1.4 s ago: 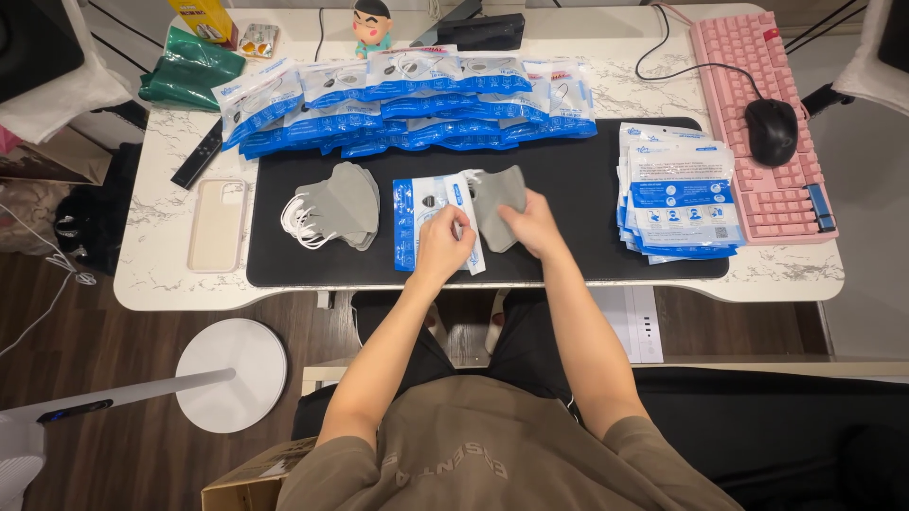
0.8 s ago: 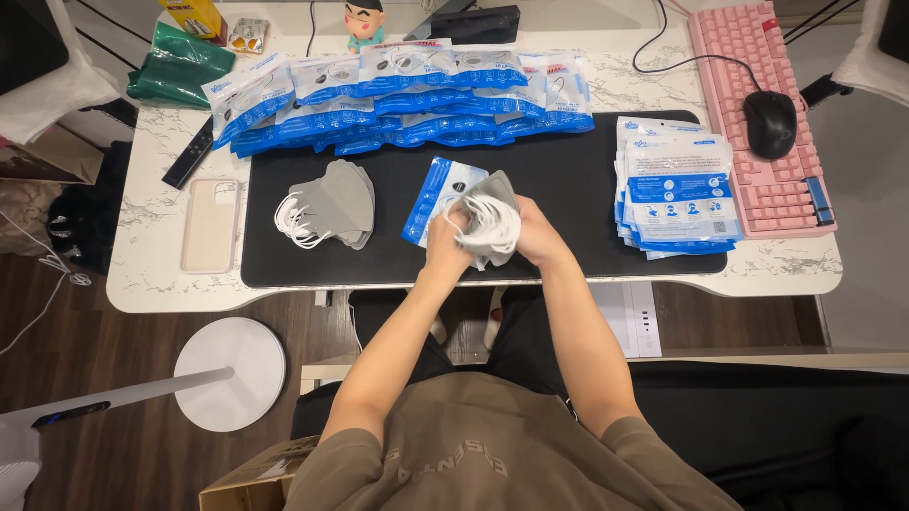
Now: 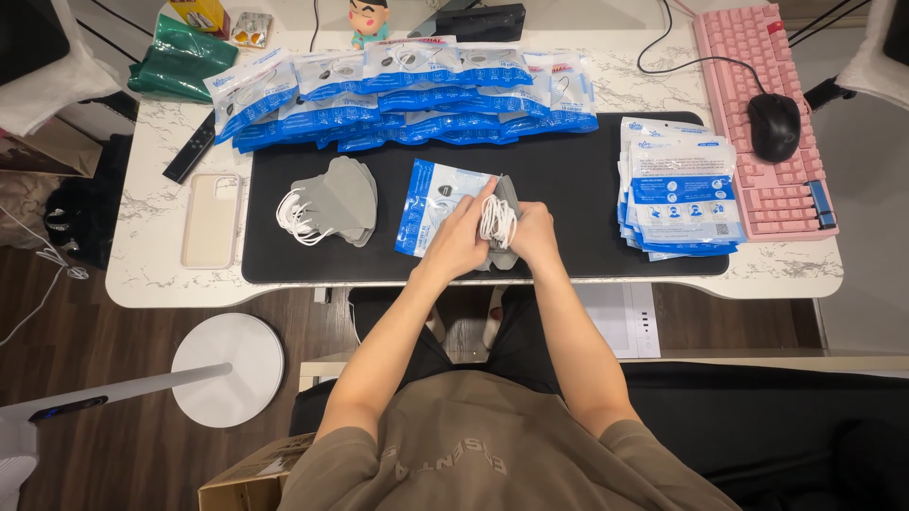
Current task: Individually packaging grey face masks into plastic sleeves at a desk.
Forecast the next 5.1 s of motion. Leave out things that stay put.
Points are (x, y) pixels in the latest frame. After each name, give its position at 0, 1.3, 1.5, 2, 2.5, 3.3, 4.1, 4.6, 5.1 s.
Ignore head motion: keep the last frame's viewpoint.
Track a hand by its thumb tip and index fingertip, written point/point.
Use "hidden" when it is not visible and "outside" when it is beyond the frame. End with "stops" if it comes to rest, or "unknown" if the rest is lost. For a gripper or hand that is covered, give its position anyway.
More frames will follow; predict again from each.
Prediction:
blue and white plastic sleeve: (440, 207) (475, 195) (480, 186) (478, 193) (487, 195) (501, 213) (482, 228) stops
left hand: (478, 239)/(493, 179) (502, 220)/(510, 212) (490, 219)/(498, 210) (492, 225)/(505, 220) (499, 234)/(512, 229) (476, 228)/(488, 203) (465, 202)/(463, 203) (449, 191)/(454, 191) (450, 190)/(455, 193)
right hand: (490, 214)/(500, 226) (493, 196)/(496, 203) (494, 210)/(494, 204) (498, 208)/(490, 225) (489, 217)/(495, 204) (498, 219)/(499, 208) (498, 197)/(501, 193) (511, 184)/(507, 190) (510, 185)/(507, 193)

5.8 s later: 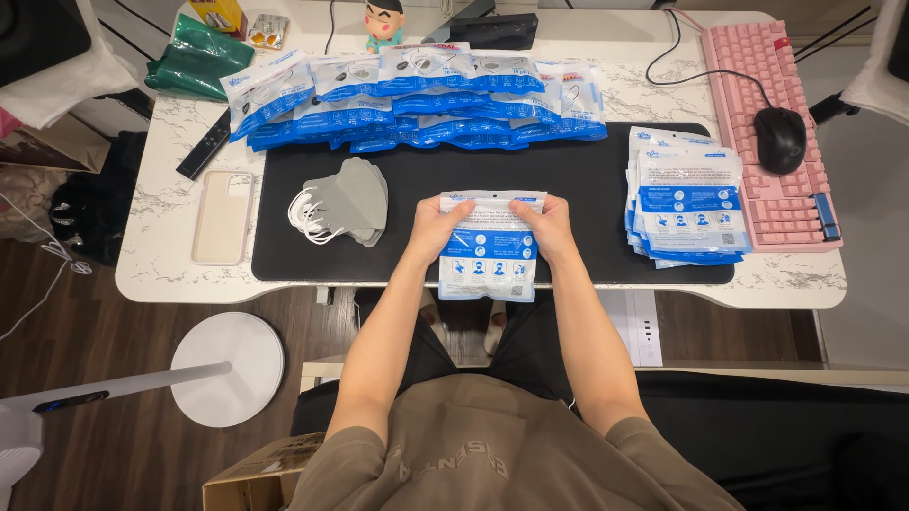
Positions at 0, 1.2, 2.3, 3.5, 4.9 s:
blue and white plastic sleeve: (489, 246) (488, 254) (484, 173) (297, 94) (297, 94)
grey face mask: (347, 200) (347, 200) (347, 200) (347, 200) (491, 216)
left hand: (480, 203)/(476, 204) (479, 208)/(479, 205) (471, 201)/(460, 184) (357, 163)/(350, 150) (487, 205)/(482, 184)
right hand: (504, 201)/(509, 204) (489, 207)/(492, 205) (540, 160)/(545, 155) (522, 198)/(529, 188) (518, 197)/(492, 200)

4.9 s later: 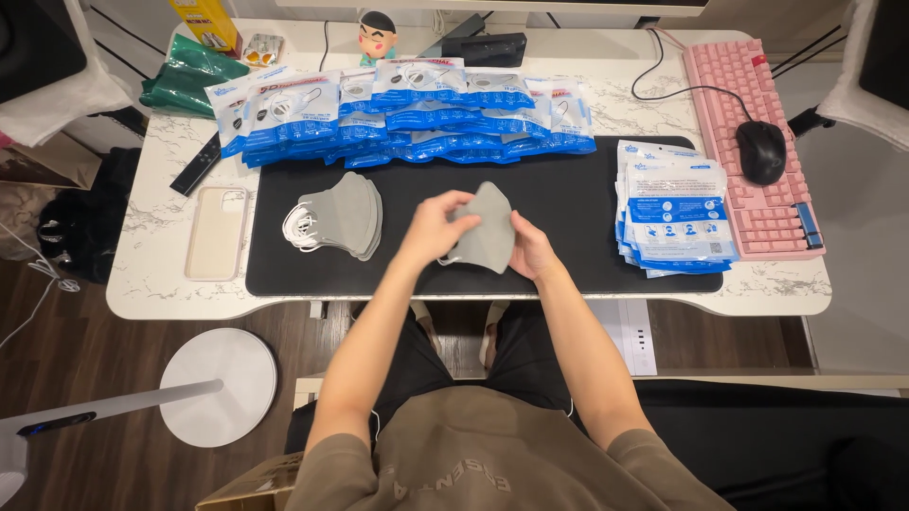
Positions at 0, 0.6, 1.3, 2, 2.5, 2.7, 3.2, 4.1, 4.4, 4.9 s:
grey face mask: (342, 214) (342, 214) (342, 214) (342, 214) (342, 214) (342, 214) (351, 212) (489, 232) stops
left hand: (480, 219)/(475, 198) (488, 226)/(487, 206) (415, 198)/(419, 188) (343, 201)/(329, 183) (341, 200)/(329, 182) (342, 199)/(333, 184) (337, 195)/(340, 195) (482, 213)/(482, 198) (486, 213)/(486, 203) (476, 209)/(480, 205)
right hand: (510, 210)/(484, 213) (492, 231)/(482, 214) (487, 229)/(477, 213) (491, 225)/(481, 209) (492, 223)/(481, 208) (495, 223)/(484, 211) (494, 218)/(481, 207) (498, 214)/(481, 210) (490, 226)/(480, 212) (491, 224)/(482, 213)

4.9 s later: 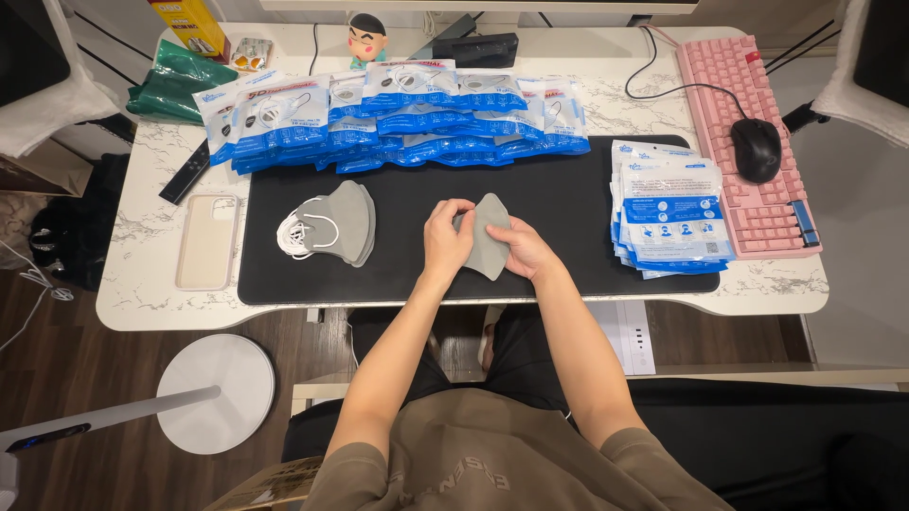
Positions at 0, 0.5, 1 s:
left hand: (470, 212)/(474, 207) (465, 212)/(467, 208) (344, 198)/(340, 193)

